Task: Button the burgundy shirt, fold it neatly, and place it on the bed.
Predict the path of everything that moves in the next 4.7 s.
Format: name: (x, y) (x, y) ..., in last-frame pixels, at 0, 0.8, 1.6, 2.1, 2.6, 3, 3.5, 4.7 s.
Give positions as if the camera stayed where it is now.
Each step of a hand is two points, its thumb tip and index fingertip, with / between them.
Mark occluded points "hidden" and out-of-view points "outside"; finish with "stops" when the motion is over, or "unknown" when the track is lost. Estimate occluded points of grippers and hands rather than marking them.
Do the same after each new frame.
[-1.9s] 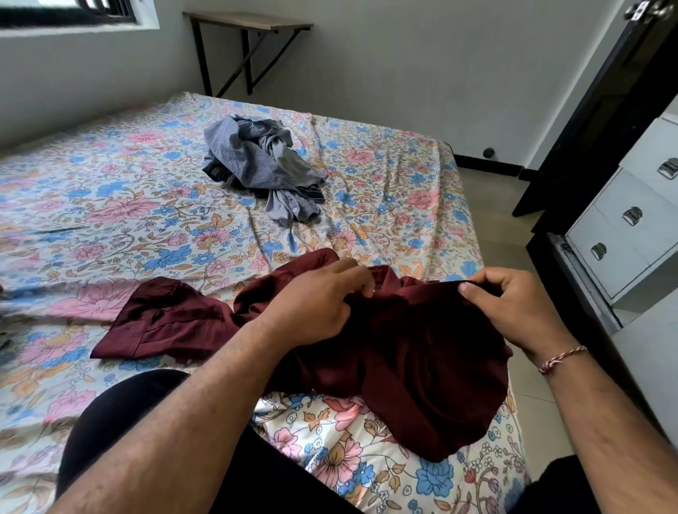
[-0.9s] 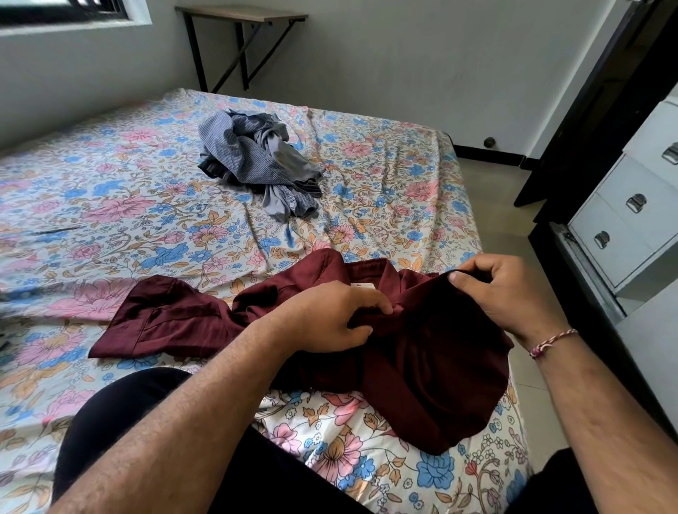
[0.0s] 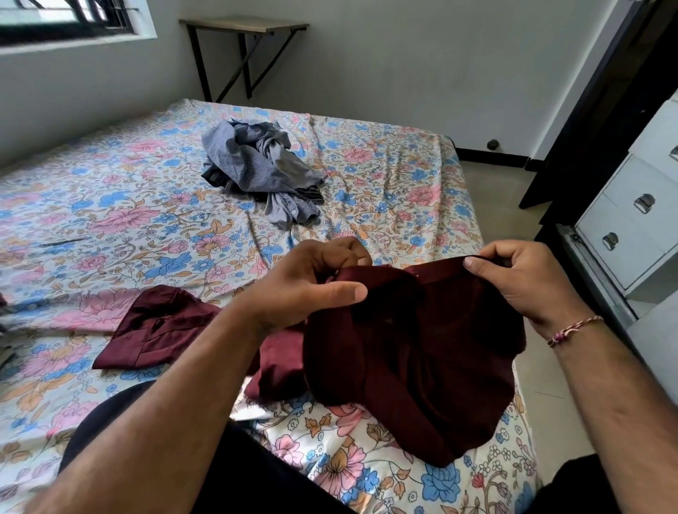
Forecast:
burgundy shirt: (366, 344) (371, 325) (361, 338) (355, 339) (353, 338) stops
left hand: (367, 298)/(337, 302) (347, 277)/(342, 272) (367, 399)/(362, 388) (399, 402)/(397, 401) (393, 394)/(392, 393) (384, 389)/(391, 388) (384, 385)/(399, 392) (381, 362)/(389, 374)
right hand: (463, 263)/(468, 268) (456, 281)/(476, 291) (421, 398)/(420, 392) (405, 403)/(408, 401) (410, 406)/(405, 390) (397, 400)/(393, 381) (390, 397)/(386, 377) (396, 412)/(401, 396)

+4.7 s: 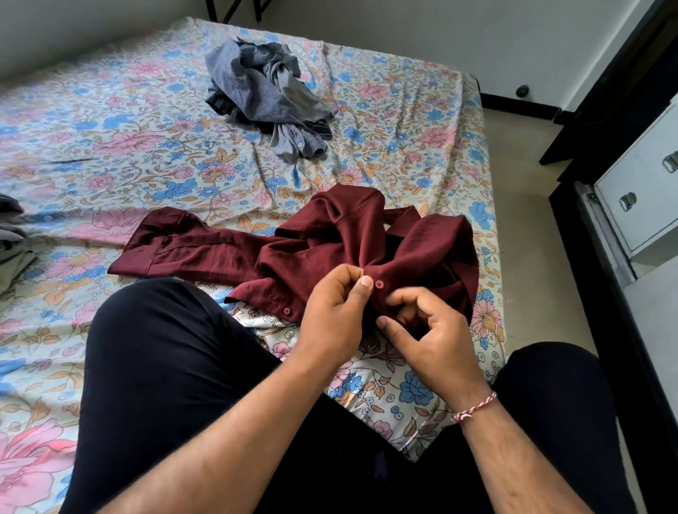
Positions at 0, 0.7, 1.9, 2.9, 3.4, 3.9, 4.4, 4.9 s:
burgundy shirt: (344, 252) (369, 234) (358, 252) (353, 251) (353, 252) (351, 249) (362, 257) (387, 208)
left hand: (371, 277)/(378, 289) (338, 149)/(340, 147) (405, 293)/(403, 291) (392, 291)/(397, 303) (406, 295)/(409, 306) (399, 285)/(404, 298) (345, 283)/(344, 273) (385, 88)/(377, 91)
right hand: (382, 321)/(388, 308) (457, 160)/(466, 180) (418, 299)/(419, 290) (398, 306)/(400, 293) (407, 302)/(414, 301) (413, 289)/(410, 290) (454, 274)/(458, 274) (509, 96)/(513, 104)

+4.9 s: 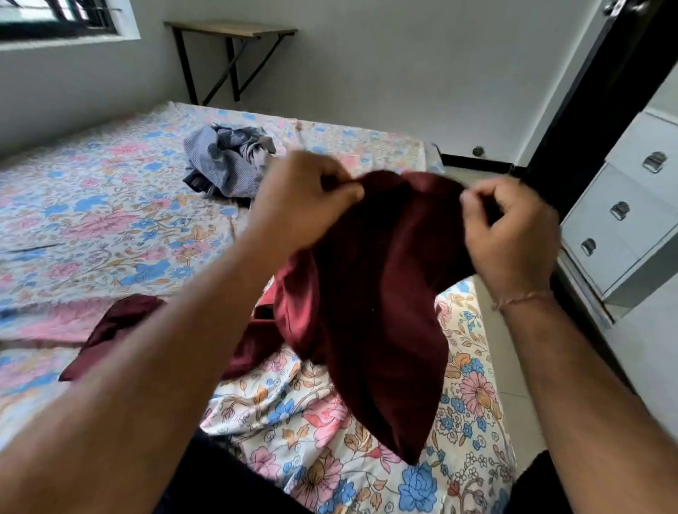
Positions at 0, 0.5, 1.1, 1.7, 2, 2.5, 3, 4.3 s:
burgundy shirt: (366, 297) (353, 345) (351, 342) (348, 338) (348, 338) (344, 339) (343, 340) (344, 348)
left hand: (354, 187)/(346, 188) (382, 373)/(382, 382) (392, 375)/(391, 375) (383, 371)/(390, 372) (377, 368)/(385, 379) (388, 376)/(383, 392) (384, 375)/(382, 394) (343, 314)/(349, 315)
right hand: (470, 191)/(474, 196) (403, 391)/(407, 388) (400, 387)/(404, 386) (390, 382)/(388, 364) (383, 379)/(382, 363) (397, 366)/(389, 364) (393, 382)/(397, 369) (372, 375)/(377, 373)

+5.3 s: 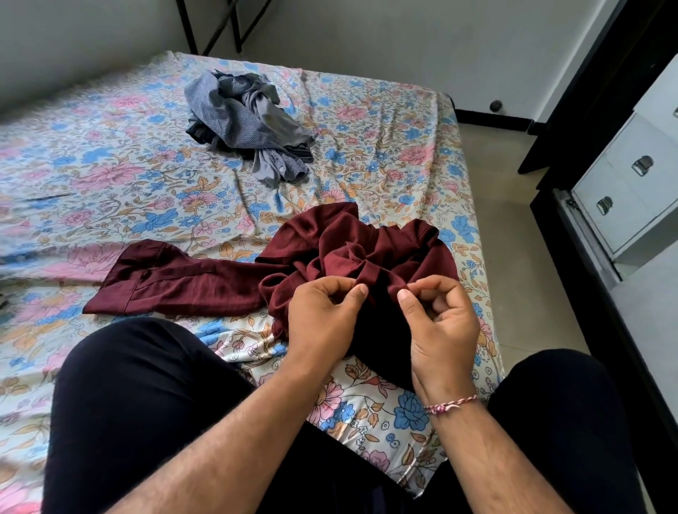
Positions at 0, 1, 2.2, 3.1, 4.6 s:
burgundy shirt: (347, 267) (342, 273) stops
left hand: (366, 284)/(367, 290) (384, 295)/(383, 301) (373, 299)/(373, 307) (369, 297)/(372, 317) (369, 311)/(357, 332)
right hand: (402, 295)/(417, 287) (396, 301)/(422, 289) (387, 304)/(409, 276) (380, 310)/(382, 265) (402, 304)/(408, 298)

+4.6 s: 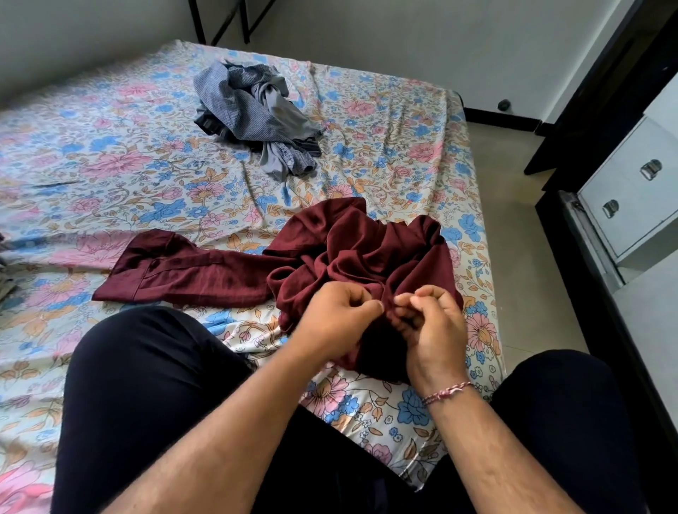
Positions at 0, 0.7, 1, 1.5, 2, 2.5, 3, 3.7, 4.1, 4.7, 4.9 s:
burgundy shirt: (347, 268) (358, 294) (349, 302) (363, 295) (315, 268) (314, 274) (317, 268) (329, 267) (316, 275) (324, 281) (335, 235)
left hand: (378, 305)/(366, 325) (327, 295)/(327, 290) (354, 200)/(355, 200) (364, 197)/(372, 190) (153, 202)/(150, 213) (255, 212)/(251, 208) (195, 222)/(201, 205) (253, 198)/(248, 195) (247, 258)/(238, 252) (265, 239)/(265, 223) (265, 132)/(252, 117)
right hand: (411, 299)/(417, 293) (467, 267)/(470, 254) (434, 280)/(442, 272) (469, 262)/(469, 253) (471, 263)/(473, 257) (423, 243)/(432, 218) (460, 253)/(457, 245) (458, 243)/(450, 235) (419, 313)/(419, 305) (451, 259)/(436, 251) (458, 157)/(467, 165)

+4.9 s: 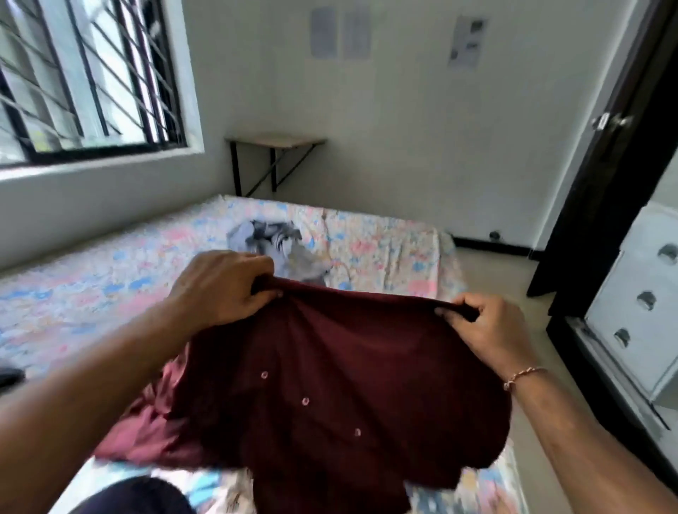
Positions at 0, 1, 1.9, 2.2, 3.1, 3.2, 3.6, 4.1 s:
burgundy shirt: (328, 392) (343, 271) (387, 37) (365, 161) (325, 359) (325, 359) (325, 359) (336, 368)
left hand: (273, 299)/(263, 288) (198, 84)/(229, 93) outside (222, 138)/(226, 117) (323, 404)/(319, 364) (344, 424)/(342, 378) (294, 437)/(285, 383) (209, 434)/(226, 430)
right hand: (438, 315)/(448, 321) (481, 176)/(495, 176) (523, 30)/outside (506, 205)/(499, 174) (360, 430)/(367, 398) (363, 433)/(369, 401) (439, 504)/(441, 444) (512, 494)/(477, 469)

